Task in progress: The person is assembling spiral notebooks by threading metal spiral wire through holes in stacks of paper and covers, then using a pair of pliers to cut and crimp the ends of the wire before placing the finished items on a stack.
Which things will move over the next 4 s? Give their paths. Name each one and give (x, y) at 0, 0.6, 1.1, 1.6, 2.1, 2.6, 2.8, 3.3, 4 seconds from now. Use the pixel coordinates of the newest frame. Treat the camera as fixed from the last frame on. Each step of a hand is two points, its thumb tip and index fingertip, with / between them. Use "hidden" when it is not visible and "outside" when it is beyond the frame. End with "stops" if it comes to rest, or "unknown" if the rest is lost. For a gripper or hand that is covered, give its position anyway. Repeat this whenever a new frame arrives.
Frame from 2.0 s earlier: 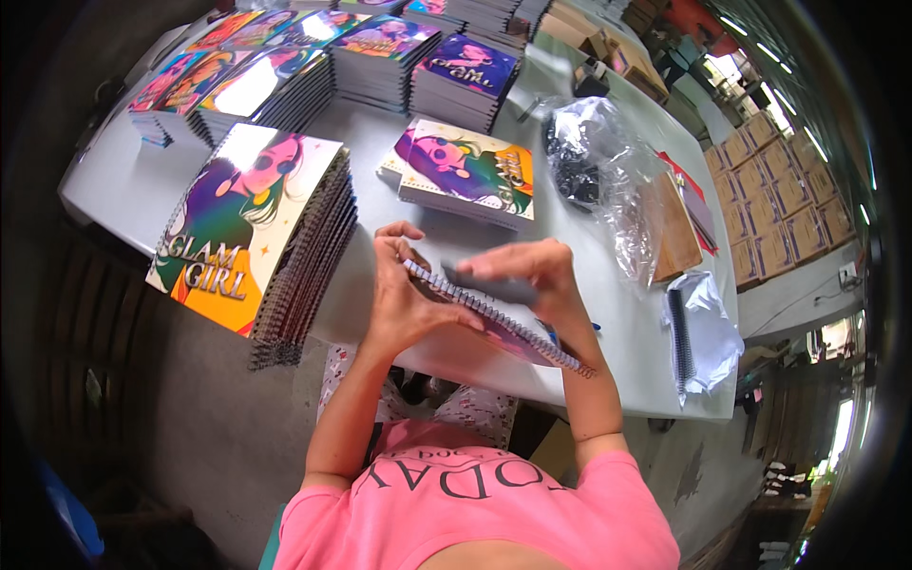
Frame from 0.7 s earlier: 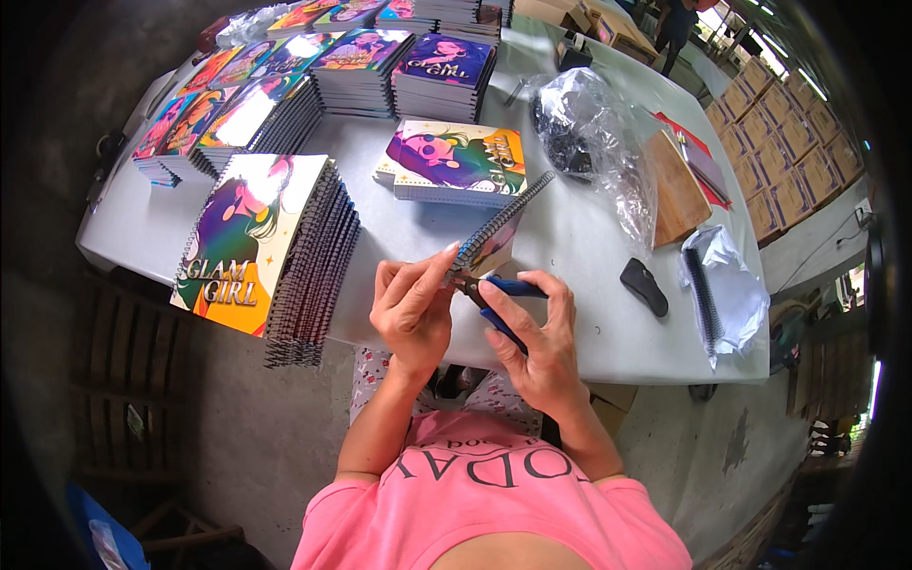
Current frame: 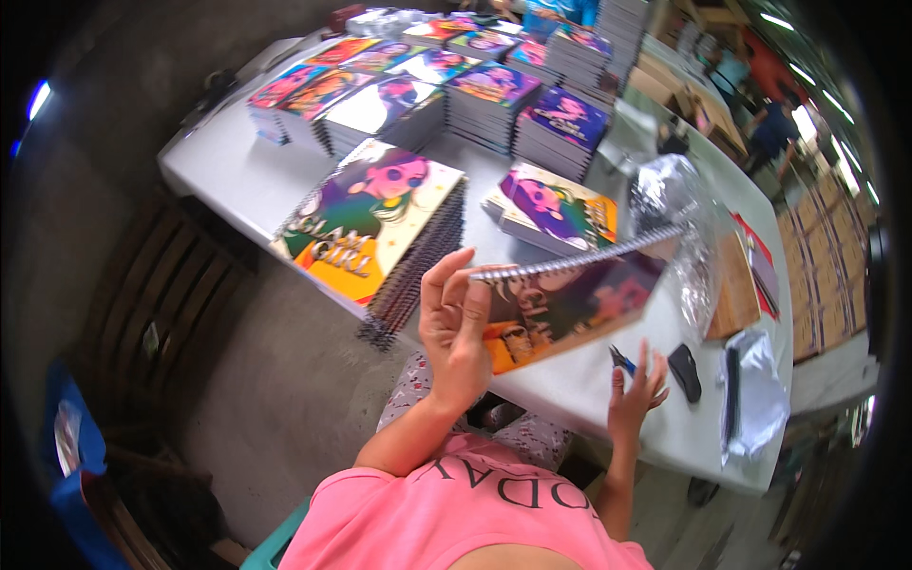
Glam Girl spiral notebook: (567, 304) (520, 207) (365, 229) (379, 217) stops
Glam Girl notebook: (559, 205) (559, 205) (559, 205) (559, 205) (559, 209) (562, 219) (566, 220) (584, 237) (648, 270)
left hand: (478, 287)/(461, 251) (251, 241)/(243, 221) (274, 241)/(296, 221) (232, 281)/(236, 250) (562, 275)/(525, 264) (551, 222)/(497, 207) (534, 222)/(505, 201) (537, 230)/(518, 216) (574, 233)/(568, 198)
right hand: (613, 368)/(643, 345) (508, 91)/(485, 65) (402, 158)/(401, 119) (500, 170)/(521, 148) (589, 195)/(600, 209) (586, 227)/(591, 238) (589, 228)/(598, 232) (604, 251)/(613, 248) (628, 329)/(651, 309)

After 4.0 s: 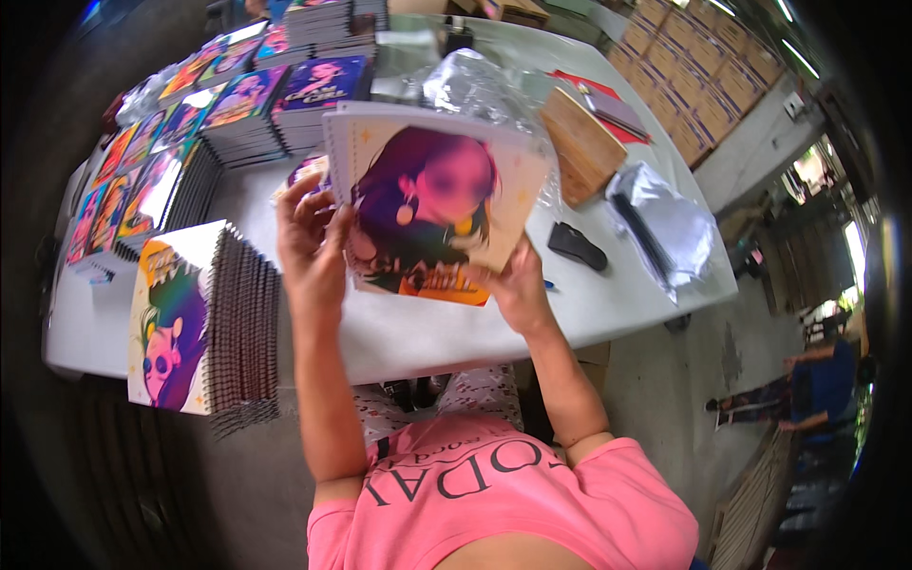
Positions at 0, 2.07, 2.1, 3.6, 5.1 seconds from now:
Glam Girl notebook: (435, 199) (395, 326) (396, 327) (391, 333) (401, 335)
black rubber pad: (577, 245) (577, 245) (577, 245) (574, 243) (467, 291)
black spiral wire: hidden (534, 310) (534, 311) (520, 325) (457, 325)
left hand: (347, 207)/(327, 174) (483, 333)/(432, 315) (489, 332)/(434, 318) (462, 339)/(416, 334) (418, 330)/(356, 308)
right hand: (467, 261)/(483, 224) (524, 307)/(509, 300) (521, 310)/(509, 300) (579, 265)/(569, 251) (447, 284)/(419, 281)

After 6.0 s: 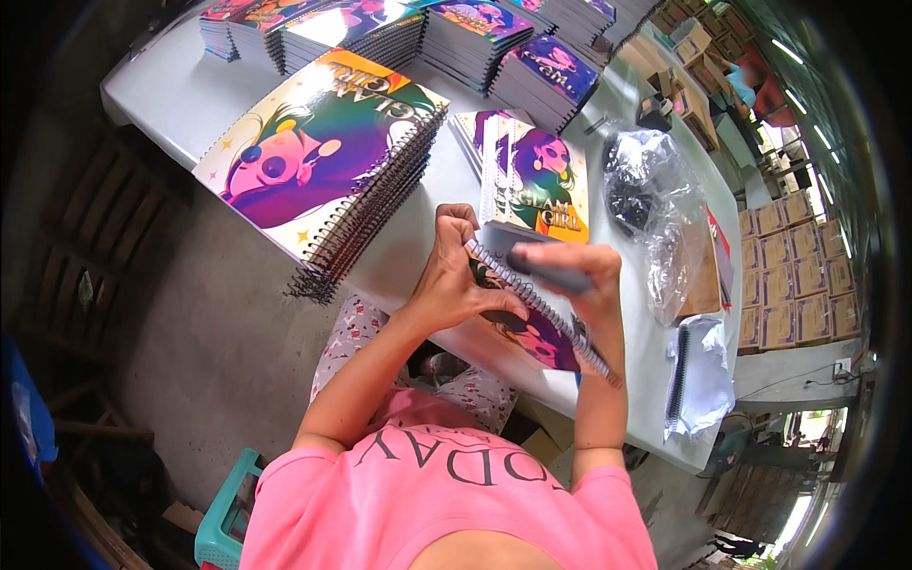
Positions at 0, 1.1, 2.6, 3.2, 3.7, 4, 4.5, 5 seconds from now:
Glam Girl notebook: (527, 311) (572, 249) (382, 139) (319, 140) stops
Glam Girl notebook: (547, 180) (547, 180) (547, 180) (547, 180) (543, 185) (536, 181) (544, 218) (589, 220)
black rubber pad: (534, 256) (634, 336) stops
black spiral wire: (544, 306) (578, 243) hidden hidden hidden hidden hidden hidden
left hand: (523, 313)/(470, 237) (514, 272)/(534, 242) (158, 152)/(154, 109) (208, 173)/(223, 144) (508, 289)/(489, 225) (486, 146)/(437, 141) (518, 182)/(509, 163) (575, 176)/(562, 163)
right hand: (531, 279)/(520, 255) (577, 354)/(606, 325) (549, 126)/(593, 66) (416, 83)/(415, 76) (573, 179)/(567, 184) (550, 180)/(554, 177) (569, 227)/(582, 237) (611, 249)/(614, 254)

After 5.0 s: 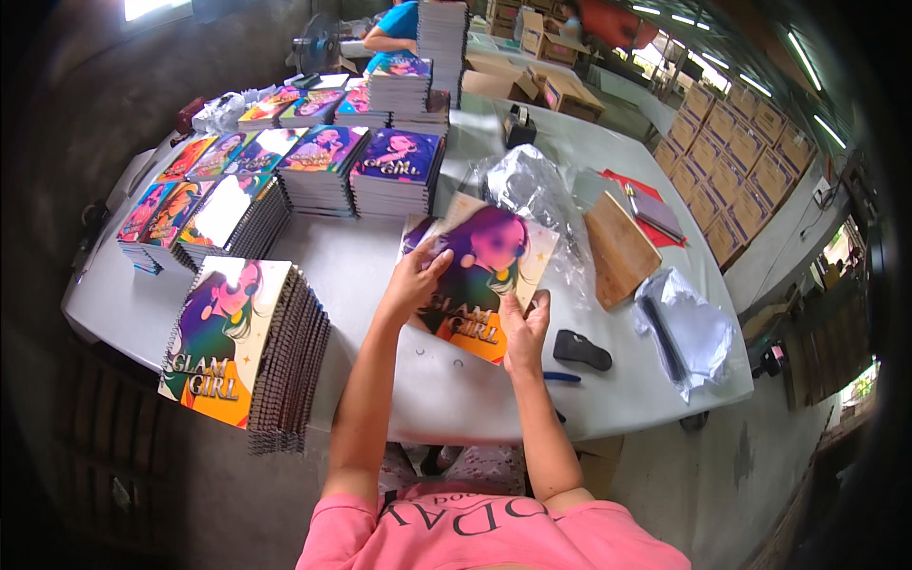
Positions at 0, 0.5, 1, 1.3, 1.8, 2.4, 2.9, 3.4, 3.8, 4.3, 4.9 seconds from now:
Glam Girl notebook: (482, 278) (420, 389) (423, 387) (419, 393) (409, 403) (416, 390) (413, 385) (416, 375) (423, 385) (433, 389) (436, 400)
black spiral wire: hidden hidden hidden hidden hidden (550, 380) (540, 388) (560, 386) (561, 398) (555, 387) (558, 408)
left hand: (446, 250)/(437, 242) (430, 400)/(435, 392) (458, 396)/(428, 407) (458, 405)/(447, 383) (497, 408)/(446, 398) (500, 391)/(453, 381) (500, 395)/(461, 377) (505, 388)/(466, 363) (475, 396)/(442, 373) (490, 388)/(465, 373) (499, 413)/(474, 391)
right hand: (511, 292)/(518, 294) (652, 340)/(651, 322) (662, 315)/(667, 310) (667, 313)/(669, 308) (672, 313)/(664, 291) (530, 386)/(530, 369) (521, 394)/(521, 386) (533, 397)/(529, 383) (537, 396)/(528, 371) (537, 402)/(536, 372) (577, 367)/(565, 353)

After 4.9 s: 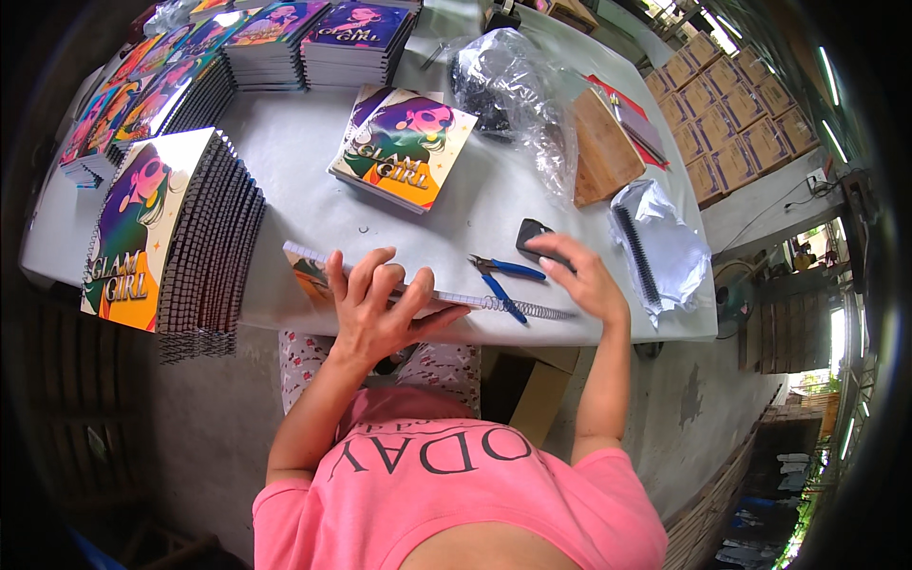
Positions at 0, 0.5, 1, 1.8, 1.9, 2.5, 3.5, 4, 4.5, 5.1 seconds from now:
Glam Girl notebook: (382, 285) (392, 285) (386, 276) (370, 296) (377, 297) (381, 301) (394, 313) (387, 236) (400, 235) (406, 220)
blue-handled pliers: (500, 278) (500, 278) (500, 278) (500, 278) (500, 278) (500, 278) (500, 278) (500, 278) (476, 280) (409, 309)
black rubber pad: (544, 244) (544, 339) (519, 290) (468, 265) (446, 286) (464, 304) (352, 256) (558, 250) stops
black spiral wire: (524, 306) (528, 307) (532, 307) (493, 308) (505, 328) (440, 294) (428, 292) (414, 227) (429, 218) (430, 204)
left hand: (454, 306)/(426, 275) (466, 312)/(413, 297) (468, 308)/(422, 252) (427, 303)/(363, 265) (424, 304)/(363, 265) (423, 300)/(360, 261) (398, 293)/(330, 242) (361, 253)/(356, 238) (392, 265)/(386, 230) (372, 276)/(379, 235)
right hand: (547, 264)/(535, 246) (520, 306)/(508, 319) (511, 281)/(502, 286) (481, 280)/(476, 275) (461, 278)/(440, 268) (452, 281)/(434, 277) (410, 259)/(375, 237) (528, 282)/(551, 239) (487, 300)/(485, 266) (411, 334)/(407, 289)

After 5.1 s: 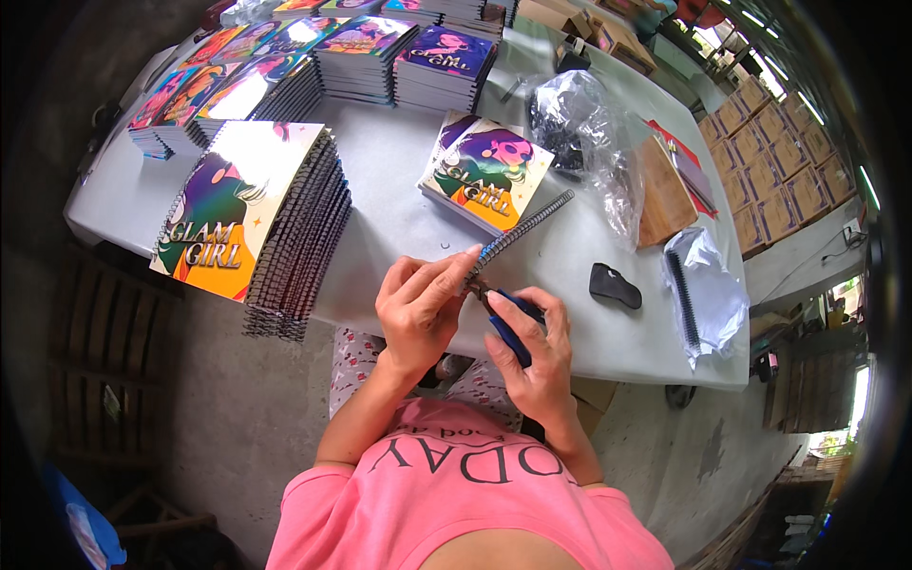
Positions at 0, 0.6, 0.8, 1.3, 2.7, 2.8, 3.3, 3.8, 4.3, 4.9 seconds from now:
Glam Girl notebook: (513, 237) (523, 237) (515, 239) (494, 259) (248, 202) (243, 204) (235, 196) stops
Glam Girl notebook: (487, 172) (487, 172) (487, 172) (487, 172) (487, 172) (487, 172) (494, 176) (515, 164) (487, 199) (456, 302)
blue-handled pliers: (506, 313) (508, 334) (512, 333) hidden hidden (594, 312) stops
black spiral wire: (520, 228) (529, 228) (521, 233) (478, 194) hidden hidden hidden hidden hidden hidden
left hand: (457, 286)/(475, 248) (466, 283)/(485, 252) (459, 268)/(455, 235) (303, 306)/(269, 250) (159, 244)/(174, 225) (155, 253)/(168, 229) (406, 331)/(396, 296) (431, 252)/(395, 216) (405, 242)/(395, 222) (435, 291)/(391, 248)
right hand: (488, 341)/(492, 300) (492, 354)/(493, 310) (507, 349)/(509, 310) (611, 292)/(601, 241) (306, 146)/(329, 126) (294, 144)/(327, 122) (517, 185)/(529, 184) (543, 174)/(557, 173) (529, 244)/(553, 219) (489, 322)/(495, 303)

